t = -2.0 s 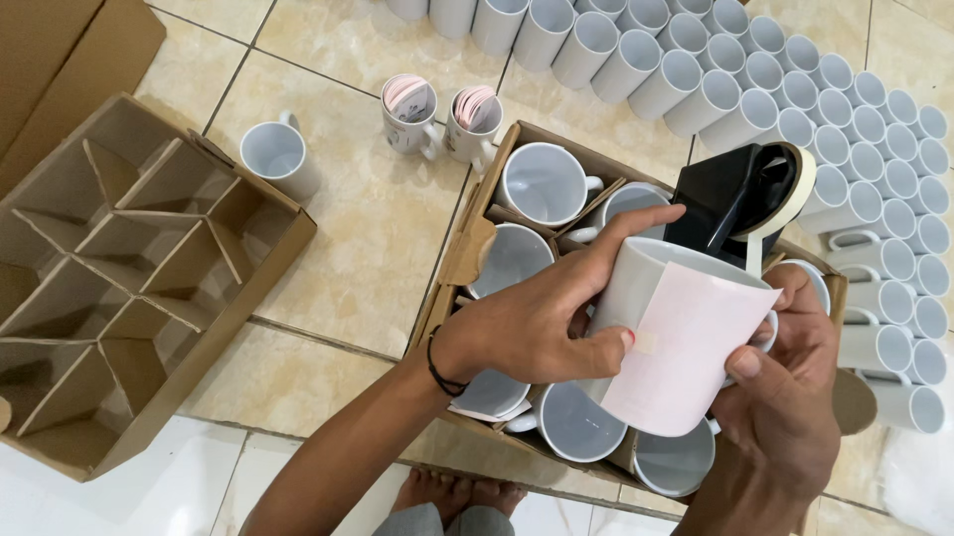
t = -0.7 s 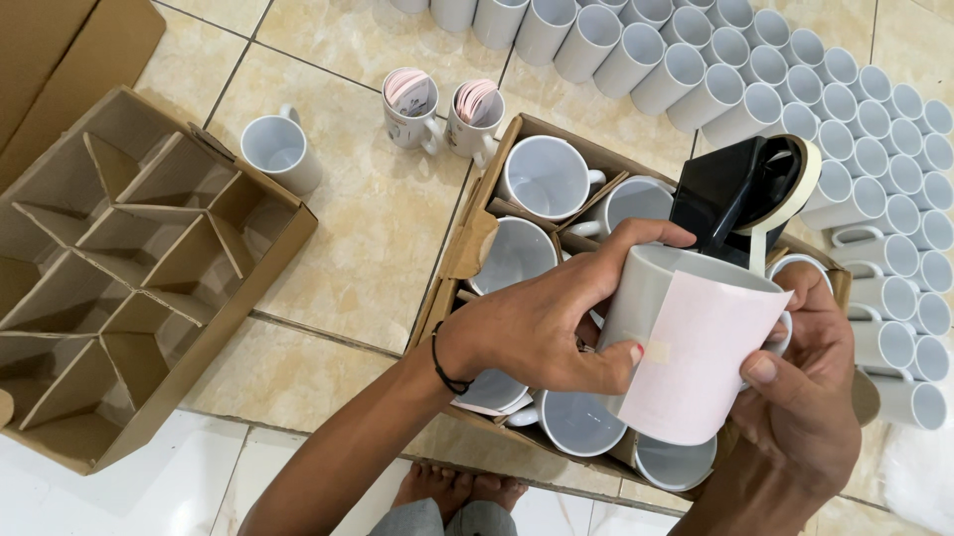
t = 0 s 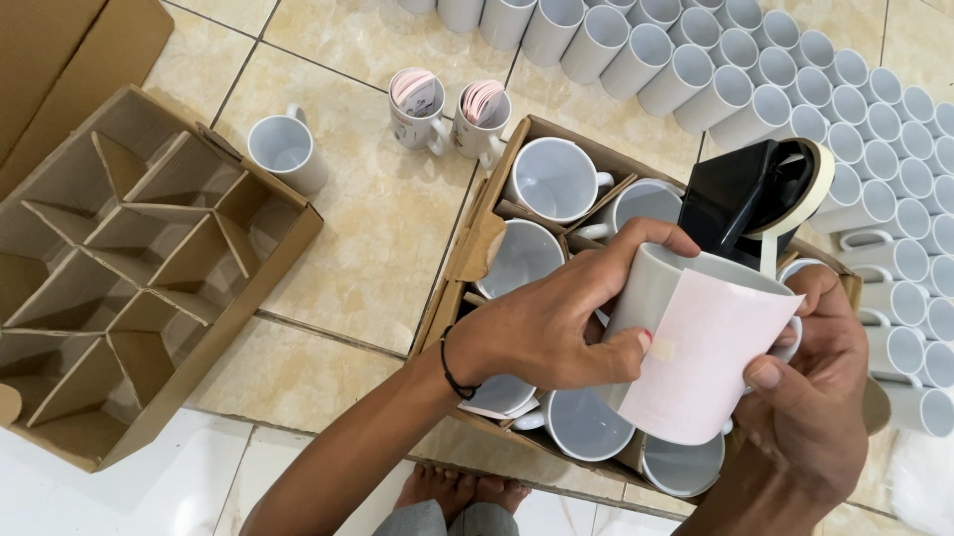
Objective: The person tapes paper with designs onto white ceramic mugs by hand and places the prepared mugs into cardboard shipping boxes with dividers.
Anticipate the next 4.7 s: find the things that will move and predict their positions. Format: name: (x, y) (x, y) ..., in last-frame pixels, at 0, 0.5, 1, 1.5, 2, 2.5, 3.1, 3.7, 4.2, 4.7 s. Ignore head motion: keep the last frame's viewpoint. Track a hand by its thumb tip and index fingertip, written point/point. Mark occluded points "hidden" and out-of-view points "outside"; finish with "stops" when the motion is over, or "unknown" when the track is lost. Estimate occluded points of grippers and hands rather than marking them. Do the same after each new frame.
white ceramic mug with pink paper: (701, 342) (690, 336) (745, 344) (841, 377) (735, 244) (301, 143) (259, 148) (291, 167) (528, 255) (735, 303)
pink design paper sheet: hidden hidden hidden hidden hidden hidden (416, 109) (414, 59) (588, 113) (830, 323)
left hand: (641, 354)/(687, 268) (640, 312)/(697, 213) (757, 391)/(774, 227) (851, 420)/(822, 300) (714, 379)/(622, 129) (257, 161)/(277, 95) (205, 161)/(235, 106) (265, 167)/(269, 121) (587, 399)/(505, 71) (745, 295)/(754, 261)
right hand: (759, 369)/(800, 330) (791, 356)/(797, 319) (810, 395)/(840, 321) (953, 460)/(856, 333) (730, 377)/(840, 218) (429, 86)/(413, 66) (429, 98)/(419, 99) (443, 32)/(441, 39) (661, 157)/(646, 165) (837, 388)/(824, 312)

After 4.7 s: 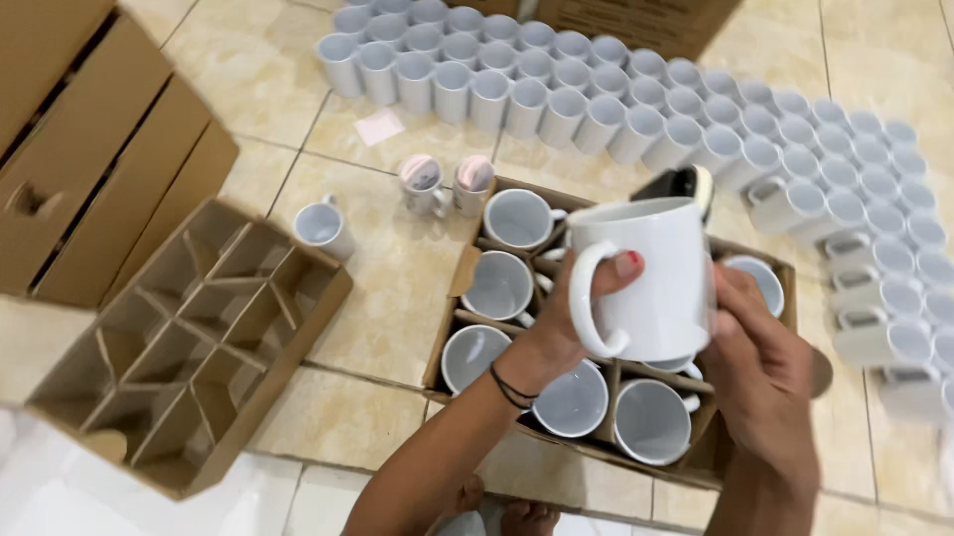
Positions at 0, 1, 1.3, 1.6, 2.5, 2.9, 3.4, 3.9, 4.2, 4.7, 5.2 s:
white ceramic mug with pink paper: (641, 280) (616, 295) (608, 304) (611, 299) (661, 325) (653, 326) (655, 328) (637, 335) (635, 334) stops
pink design paper sheet: (707, 283) (665, 291) (656, 298) (661, 290) (696, 302) (690, 306) (679, 310) (642, 320) (640, 320) stops
left hand: (636, 270)/(657, 251) (599, 317)/(610, 262) (582, 326)/(604, 298) (596, 304)/(621, 294) (684, 315)/(687, 251) (680, 301)/(673, 259) (673, 301)/(665, 289) (618, 337)/(627, 289) (617, 333)/(623, 287) (614, 336)/(620, 288) (604, 337)/(613, 290)
right hand: (719, 329)/(705, 277) (667, 339)/(674, 297) (672, 336)/(664, 289) (683, 326)/(652, 291) (712, 340)/(676, 309) (704, 339)/(669, 310) (695, 342)/(667, 306) (672, 367)/(667, 313) (670, 367)/(665, 313) stops

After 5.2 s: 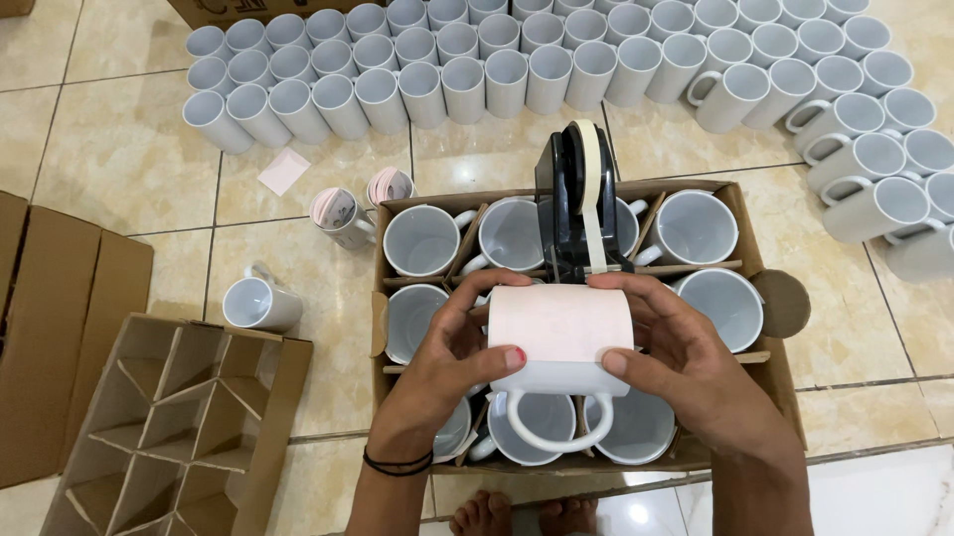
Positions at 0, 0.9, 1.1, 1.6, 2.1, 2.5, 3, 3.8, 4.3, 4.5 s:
white ceramic mug with pink paper: (559, 339) (531, 337) (529, 338) (527, 338) (524, 333) (519, 313) (516, 313) (509, 308) (527, 320) (511, 310)
pink design paper sheet: (559, 323) (531, 322) (529, 322) (528, 322) (523, 318) (520, 307) (519, 306) (510, 303) (529, 322) (511, 302)
small piece of cream tape: hidden hidden hidden hidden (659, 335) (545, 346) stops
left hand: (520, 363)/(526, 295) (495, 371)/(492, 288) (490, 370)/(491, 289) (488, 374)/(489, 294) (488, 374)/(482, 299) (508, 375)/(476, 296) (512, 379)/(476, 297) (494, 373)/(454, 297) (511, 399)/(467, 313) (491, 381)/(450, 296)
right hand: (607, 363)/(594, 294) (615, 263)/(626, 254) (626, 286)/(652, 259) (619, 301)/(644, 308) (672, 351)/(730, 355) (555, 367)/(597, 397) (546, 365)/(592, 402) (548, 367)/(618, 400) (538, 353)/(624, 288) (565, 361)/(608, 285)

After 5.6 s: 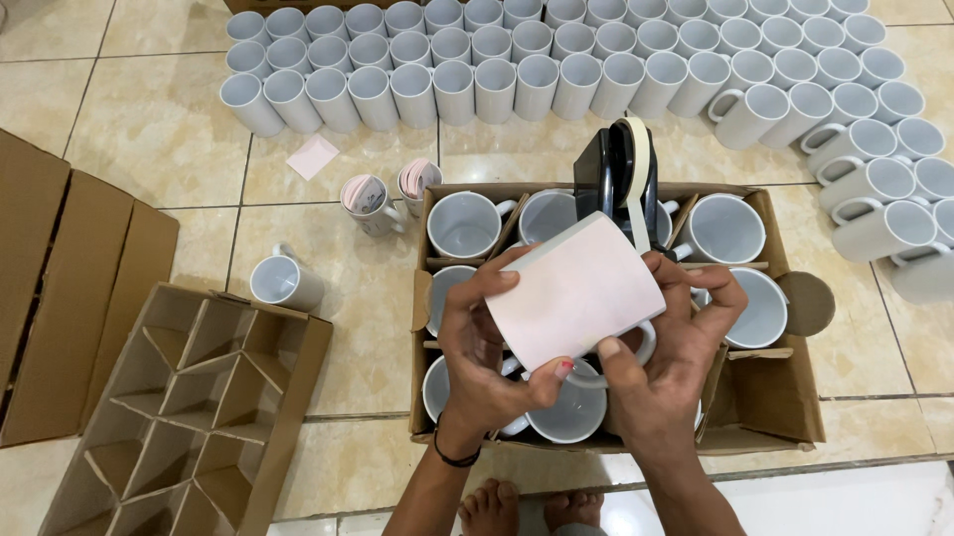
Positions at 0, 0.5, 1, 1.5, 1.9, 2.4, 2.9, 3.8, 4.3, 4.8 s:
white ceramic mug with pink paper: (575, 293) (576, 292) (576, 293) (576, 302) (627, 359) (621, 339) (616, 339) (553, 323) (529, 302) (528, 306)
pink design paper sheet: (575, 295) (577, 295) (577, 296) (576, 305) (630, 378) (620, 364) (615, 362) (557, 344) (535, 318) (533, 322)
left hand: (563, 371)/(513, 289) (569, 371)/(513, 289) (567, 374)/(512, 292) (556, 377)/(512, 291) (591, 428)/(603, 344) (588, 334)/(583, 287) (584, 333)/(576, 286) (512, 321)/(520, 279) (491, 302)/(492, 258) (489, 303)/(491, 258)
right hand: (609, 349)/(691, 291) (611, 352)/(694, 292) (603, 357)/(687, 292) (716, 333)/(675, 255) (679, 328)/(621, 315) (678, 326)/(625, 300) (676, 324)/(620, 297) (729, 283)/(720, 255) (673, 241)/(669, 239) (661, 287)/(690, 284)

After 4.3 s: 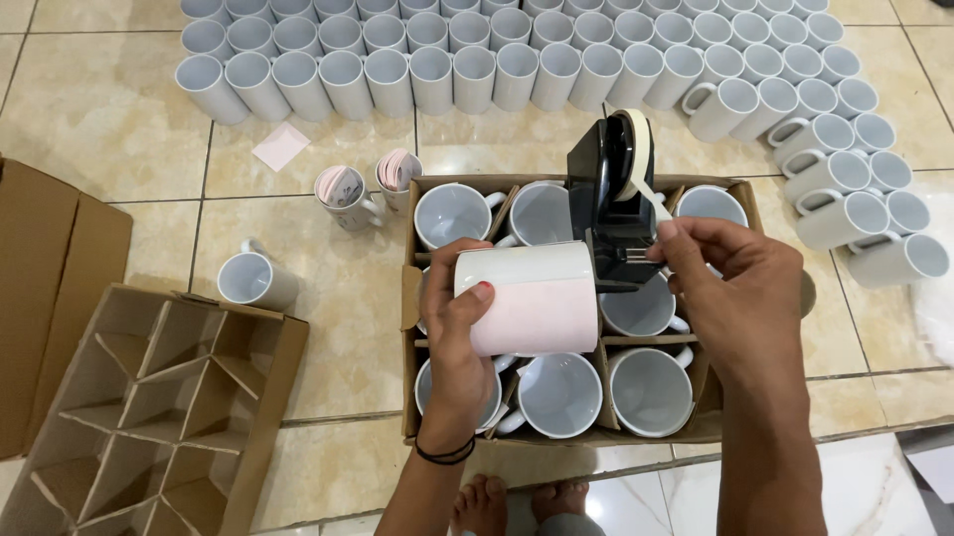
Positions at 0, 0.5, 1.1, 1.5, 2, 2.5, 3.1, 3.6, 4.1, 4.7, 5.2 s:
white ceramic mug with pink paper: (526, 299) (525, 304) (540, 338) (543, 378) stops
pink design paper sheet: (532, 316) (531, 321) (532, 354) (540, 394) (546, 388) (547, 395) stops
small piece of cream tape: hidden hidden (686, 360) (587, 377) (583, 364) (587, 369) (607, 369) (586, 371) stops
left hand: (488, 301)/(485, 255) (487, 302)/(484, 254) (517, 316)/(532, 282) (581, 354)/(585, 325) (583, 345)/(587, 315) (582, 351)/(592, 328) (586, 352)/(590, 334) (581, 346)/(591, 326) (587, 354)/(604, 337) (584, 350)/(593, 333) (579, 351)/(581, 341)
right hand: (667, 235)/(663, 233) (654, 281)/(683, 278) (699, 367)/(748, 334) (604, 385)/(646, 359) (593, 375)/(634, 359) (585, 381)/(619, 367) (620, 374)/(664, 344) (589, 383)/(637, 375) (581, 381)/(624, 359) (583, 377)/(627, 344) (594, 373)/(603, 335)

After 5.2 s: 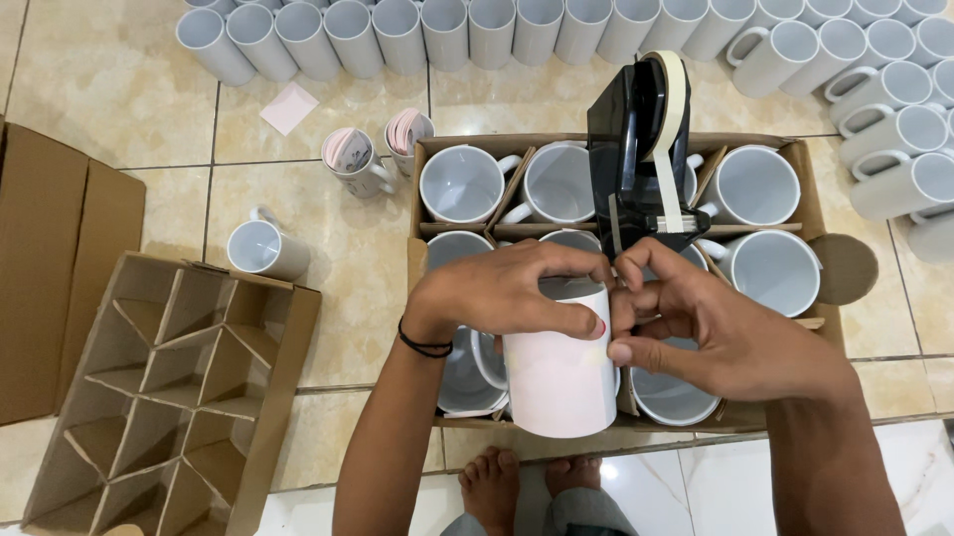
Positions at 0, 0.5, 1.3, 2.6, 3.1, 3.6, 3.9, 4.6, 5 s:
white ceramic mug with pink paper: (559, 362) (559, 362) (558, 362) (556, 362) (616, 300) (705, 307) (694, 334) (934, 377) (869, 386)
pink design paper sheet: (558, 381) (556, 381) (556, 383) (553, 380) (616, 300) (649, 335) (713, 346) (869, 372) (866, 372)
left hand: (597, 334)/(600, 321) (600, 335)/(601, 316) (598, 335)/(604, 314) (594, 331)/(597, 323) (610, 223)/(611, 248) (688, 404)/(636, 168) (715, 424)/(652, 211) outside/(888, 226) (849, 458)/(815, 358)
right hand: (613, 357)/(625, 315) (611, 366)/(656, 314) (606, 362)/(645, 314) (592, 331)/(640, 313) (642, 362)/(652, 272) (779, 313)/(639, 345) (774, 332)/(643, 365) (885, 414)/outside (943, 391)/(920, 327)

